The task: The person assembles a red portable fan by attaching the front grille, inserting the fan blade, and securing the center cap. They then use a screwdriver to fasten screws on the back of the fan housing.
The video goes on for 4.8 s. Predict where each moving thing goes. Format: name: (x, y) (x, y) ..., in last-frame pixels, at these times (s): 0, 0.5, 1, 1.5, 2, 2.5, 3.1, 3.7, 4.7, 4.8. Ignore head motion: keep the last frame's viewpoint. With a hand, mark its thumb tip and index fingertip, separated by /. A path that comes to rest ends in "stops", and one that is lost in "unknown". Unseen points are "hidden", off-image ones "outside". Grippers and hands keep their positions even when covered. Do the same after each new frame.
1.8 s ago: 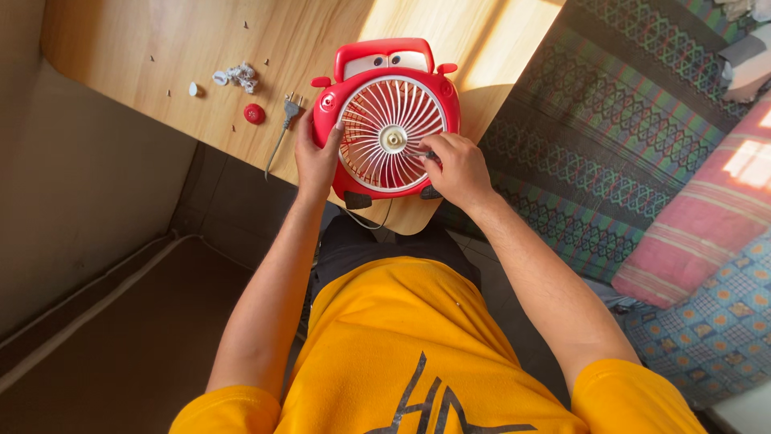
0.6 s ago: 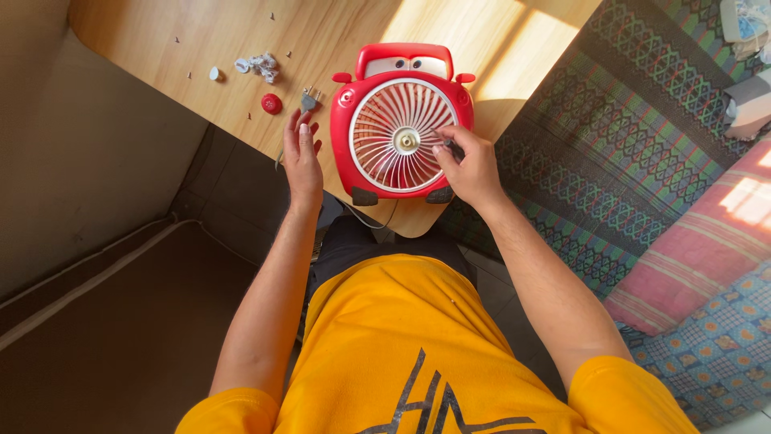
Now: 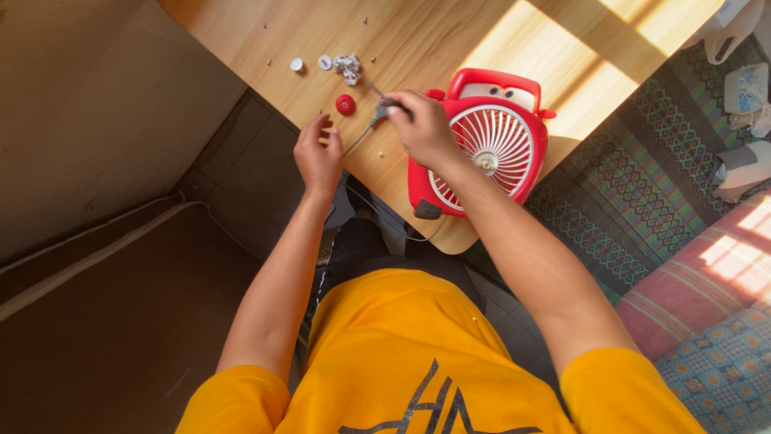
red car-shaped portable fan: (482, 149) (482, 149) (482, 149) (482, 149) (482, 149) (472, 169) (471, 170) (472, 168) (479, 168) (478, 168)
round red center cap: (346, 105) (346, 98) (340, 107) (428, 148) (508, 186) (484, 189) (481, 188) (485, 185) (500, 187) (500, 187)
black-handled screwdriver: (384, 99) (356, 83) (356, 85) (366, 102) stops
left hand: (335, 129)/(328, 115) (350, 109)/(344, 91) (327, 106)/(336, 100) (418, 148)/(423, 117) (457, 157)/(459, 127) (430, 171)/(412, 140) (427, 169)/(409, 139) (429, 170)/(409, 141) (447, 177)/(426, 142) (447, 178)/(426, 143)
right hand: (389, 105)/(384, 97) (372, 81)/(364, 76) (367, 84)/(361, 74) (434, 155)/(425, 138) (494, 196)/(505, 173) (474, 202)/(482, 179) (473, 201)/(478, 179) (485, 199)/(487, 178) (497, 201)/(509, 178) (495, 200)/(508, 178)

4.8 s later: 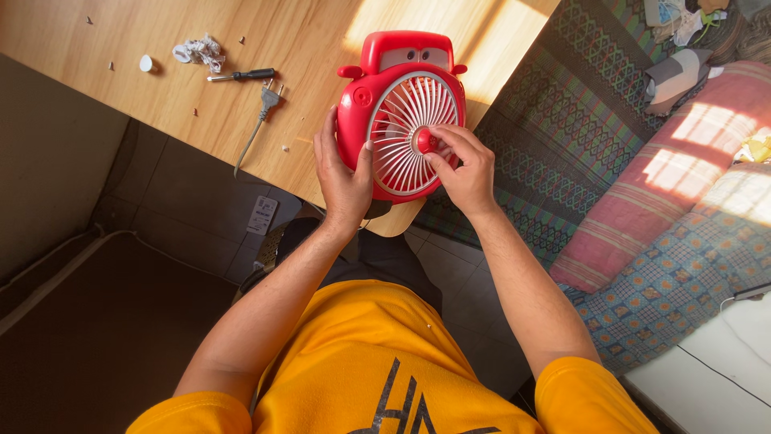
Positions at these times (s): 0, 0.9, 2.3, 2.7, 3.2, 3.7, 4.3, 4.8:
right hand: (425, 154)/(431, 128) (416, 154)/(426, 132) (421, 154)/(437, 130) (417, 149)/(435, 134) (419, 138)/(442, 154) (418, 146)/(451, 144) (411, 149)/(441, 157) (407, 139)/(430, 143)

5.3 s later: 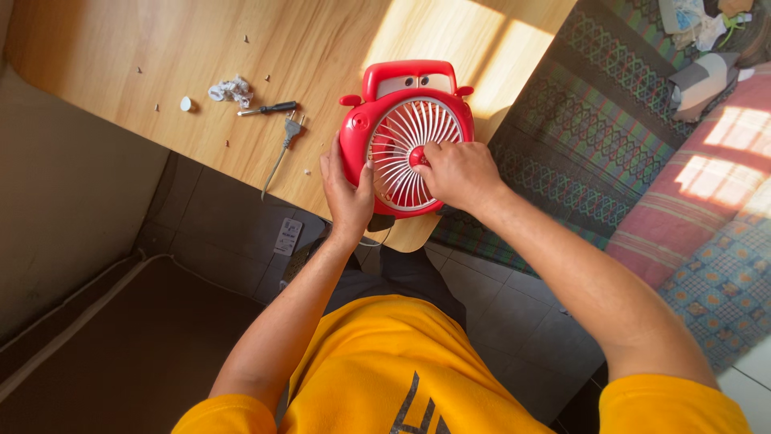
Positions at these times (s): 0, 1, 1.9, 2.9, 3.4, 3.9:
red car-shaped portable fan: (406, 143) (405, 146) (421, 171) (443, 203) stops
round red center cap: (418, 157) (415, 164) (425, 182) (442, 236) stops
left hand: (369, 160)/(339, 131) (362, 161)/(334, 134) (357, 178)/(330, 156) (680, 303)/(697, 276) (753, 362)/(769, 337) (750, 358)/(761, 333)
right hand: (414, 167)/(435, 159) (410, 169)/(429, 159) (472, 184)/(473, 157) (691, 315)/(701, 298) (740, 360)/(744, 346) (740, 359)/(742, 345)

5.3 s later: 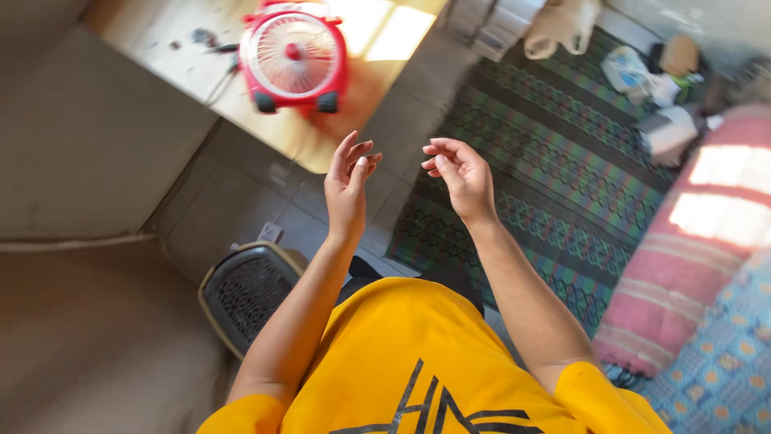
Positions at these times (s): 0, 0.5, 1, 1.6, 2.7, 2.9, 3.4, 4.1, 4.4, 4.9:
red car-shaped portable fan: (294, 54) (294, 54) (301, 55) (308, 31) (342, 32) (343, 33) (329, 21) outside (294, 2) (313, 0)
round red center cap: (293, 52) (293, 52) (297, 54) (302, 32) (312, 31) (313, 32) (294, 19) outside outside hidden
gray power plug with cord: (239, 51) (239, 51) (239, 51) (239, 51) (239, 51) (239, 51) (239, 51) (237, 69) (254, 71) (333, 37)
left hand: (364, 160)/(354, 132) (266, 164)/(253, 145) (258, 77)/(231, 65) (267, 56)/(251, 38) (322, 59)/(318, 60) (326, 62)/(321, 63) (316, 44)/(320, 41) (226, 79)/(208, 67) (232, 74)/(228, 75) (319, 40)/(320, 31)
right hand: (439, 158)/(431, 143) (345, 114)/(338, 105) (362, 50)/(366, 42) (358, 35)/(365, 25) (337, 32)/outside (337, 32)/outside (324, 35)/outside (308, 20)/outside (320, 23)/outside (329, 26)/outside

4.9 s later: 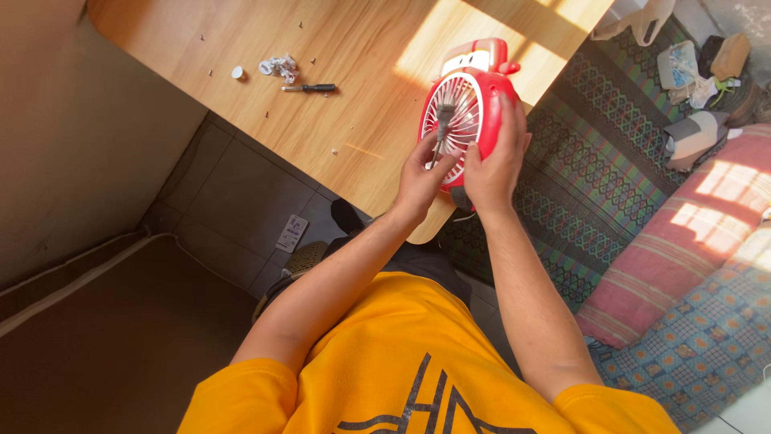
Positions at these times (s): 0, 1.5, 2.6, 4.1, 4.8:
red car-shaped portable fan: (467, 121) (394, 117) (403, 113) stops
gray power plug with cord: (446, 113) (323, 111) (314, 124) (469, 150) (473, 158)
left hand: (457, 152)/(450, 130) (343, 132)/(344, 135) (332, 147)/(338, 142) (482, 172)/(486, 171) (476, 166)/(476, 163)
right hand: (475, 144)/(507, 95) (448, 114)/(452, 98) (484, 133)/(488, 125) (470, 72)/(470, 71) (478, 71)/(478, 68)

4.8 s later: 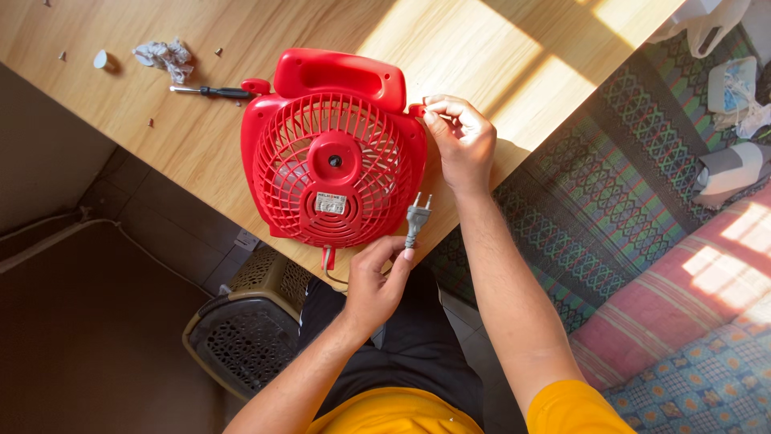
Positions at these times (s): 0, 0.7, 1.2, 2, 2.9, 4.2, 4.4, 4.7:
gray power plug with cord: (418, 217) (416, 217) (427, 215) (433, 209) (436, 208) (169, 68) stops
left hand: (409, 249)/(411, 242) (408, 250)/(412, 244) (419, 248)/(422, 243) (425, 243)/(428, 237) (428, 242)/(431, 235) (203, 107)/(200, 88) (213, 104)/(214, 86) (215, 100)/(221, 86)
right hand: (428, 112)/(428, 108) (425, 114)/(431, 107) (433, 121)/(438, 108) (421, 114)/(419, 109) (441, 157)/(448, 151) (247, 69)/(240, 62) (220, 83)/(212, 76) (218, 97)/(214, 92)

